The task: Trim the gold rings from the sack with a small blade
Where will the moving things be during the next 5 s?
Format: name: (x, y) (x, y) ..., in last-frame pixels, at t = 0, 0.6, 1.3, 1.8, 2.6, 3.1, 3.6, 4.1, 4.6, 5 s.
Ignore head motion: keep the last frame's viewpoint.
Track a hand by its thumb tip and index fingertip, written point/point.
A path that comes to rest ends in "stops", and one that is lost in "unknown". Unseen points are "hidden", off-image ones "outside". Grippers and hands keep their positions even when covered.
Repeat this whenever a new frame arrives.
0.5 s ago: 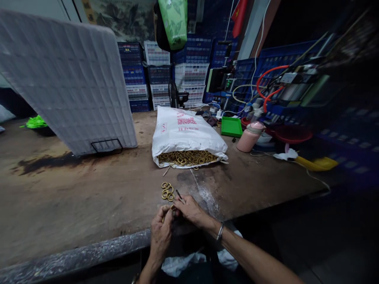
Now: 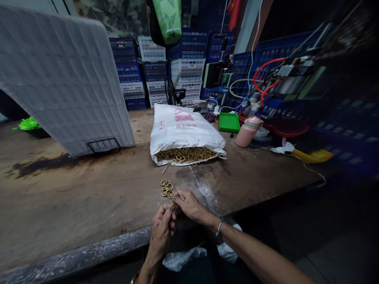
small blade with white wrapped handle: (179, 194) (175, 206) (170, 180) (178, 196) (180, 195) (178, 199) (174, 208) (177, 190) (164, 179) (158, 178)
gold ring: hidden hidden hidden (169, 198) (172, 205) (173, 206) (171, 209) (176, 210) (168, 211) hidden
left hand: (172, 206)/(172, 211) (172, 207)/(172, 212) (169, 209)/(171, 208) (170, 202)/(170, 202) (173, 206)/(173, 208) (172, 208)/(173, 211) (171, 207)/(171, 210) (173, 210)/(175, 214) (166, 210)/(167, 207) (165, 208)/(166, 211)
right hand: (175, 197)/(174, 204) (183, 208)/(176, 203) (173, 184)/(173, 182) (175, 199)/(172, 198) (174, 199)/(177, 205) (178, 202)/(175, 205) (182, 212)/(174, 207) (184, 196)/(179, 192) (163, 182)/(165, 179) (161, 182)/(161, 179)

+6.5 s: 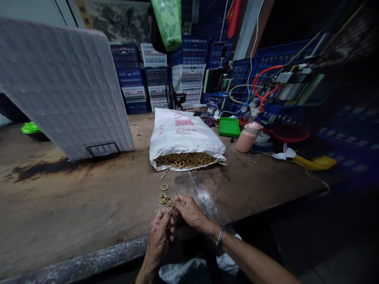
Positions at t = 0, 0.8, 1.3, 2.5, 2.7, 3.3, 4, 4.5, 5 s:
small blade with white wrapped handle: (180, 200) (173, 210) (172, 208) (181, 193) (184, 196) (186, 206) (183, 234) (187, 234) (184, 243)
gold ring: (165, 187) (165, 187) (165, 187) (174, 206) (177, 212) (179, 222) (180, 242) (184, 251) (181, 249)
left hand: (169, 211)/(170, 215) (166, 209)/(167, 213) (168, 213)/(169, 220) (173, 214)/(172, 208) (179, 215)/(179, 217) (179, 222)/(179, 228) (181, 239)/(179, 241) (184, 252)/(183, 260) (182, 251)/(180, 254)
right hand: (174, 202)/(174, 210) (181, 217)/(172, 210) (179, 211)/(173, 207) (177, 204)/(174, 203) (177, 207)/(176, 210) (180, 212)/(182, 221) (193, 242)/(182, 235) (191, 240)/(186, 242) (193, 247)/(186, 242)

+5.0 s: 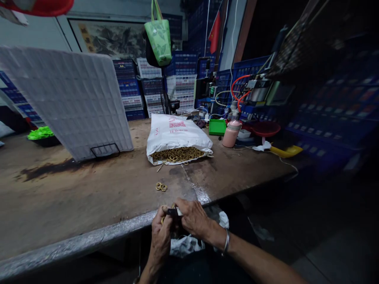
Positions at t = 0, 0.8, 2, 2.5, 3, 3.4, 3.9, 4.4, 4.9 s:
small blade with white wrapped handle: (175, 212) (186, 197) (178, 190) (162, 185) (171, 183) (180, 190) (183, 196) (182, 196) (175, 203)
left hand: (172, 211)/(171, 216) (174, 208)/(173, 215) (183, 220)/(182, 227) (183, 217)/(182, 219) (177, 210)/(177, 208) (175, 205)/(174, 197) (175, 204)/(177, 204) (174, 200)/(175, 206) (172, 200)/(172, 206)
right hand: (183, 214)/(177, 212) (192, 204)/(186, 201) (184, 194)/(179, 191) (166, 187)/(164, 186) (169, 184)/(168, 187) (177, 199)/(174, 201) (177, 197)/(180, 202) (176, 195)/(177, 200) (181, 208)/(173, 204)

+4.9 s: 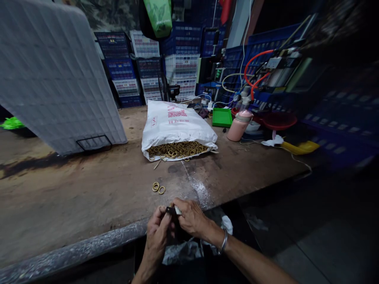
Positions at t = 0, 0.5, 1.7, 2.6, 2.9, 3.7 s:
small blade with white wrapped handle: (174, 210) (173, 213) (168, 197) (171, 194) (168, 204) (163, 212)
gold ring: (162, 190) (162, 190) (159, 202) (163, 205) (161, 208) (158, 213)
left hand: (171, 210)/(170, 215) (169, 215)/(170, 221) (155, 205)/(156, 203) (162, 207)/(165, 214) (160, 208)/(161, 212) (159, 212)/(159, 216)
right hand: (181, 216)/(172, 211) (180, 216)/(173, 211) (164, 199)/(164, 199) (164, 197)/(165, 205) (173, 209)/(167, 207) (170, 214)/(166, 208)

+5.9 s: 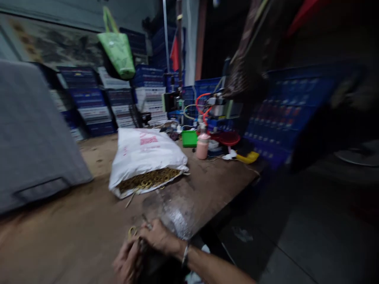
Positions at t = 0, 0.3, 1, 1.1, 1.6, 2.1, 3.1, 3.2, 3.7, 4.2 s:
small blade with white wrapped handle: (147, 223) (150, 224) (150, 230) (148, 232) (144, 244) (138, 225) (143, 231) (143, 230) (140, 237) (139, 231)
gold ring: (138, 237) (141, 242) (138, 242) (136, 243) (135, 250) (128, 260) hidden hidden hidden hidden
gold ring: (133, 232) (133, 232) (133, 232) (133, 232) (133, 232) (133, 232) (136, 243) (136, 243) (135, 247) (134, 249)
right hand: (140, 234)/(139, 239) (143, 232)/(143, 240) (144, 233)/(145, 241) (148, 236)/(146, 242) (153, 249)/(143, 248) (145, 230)/(140, 226) (135, 236)/(138, 240) (135, 238)/(138, 242) (133, 243)/(138, 247) (132, 239)/(132, 249)

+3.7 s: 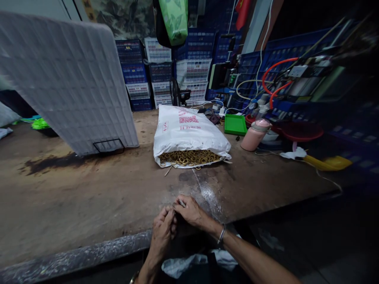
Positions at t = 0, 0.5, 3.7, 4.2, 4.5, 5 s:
small blade with white wrapped handle: (181, 203) (180, 198) hidden hidden (223, 192) (223, 189)

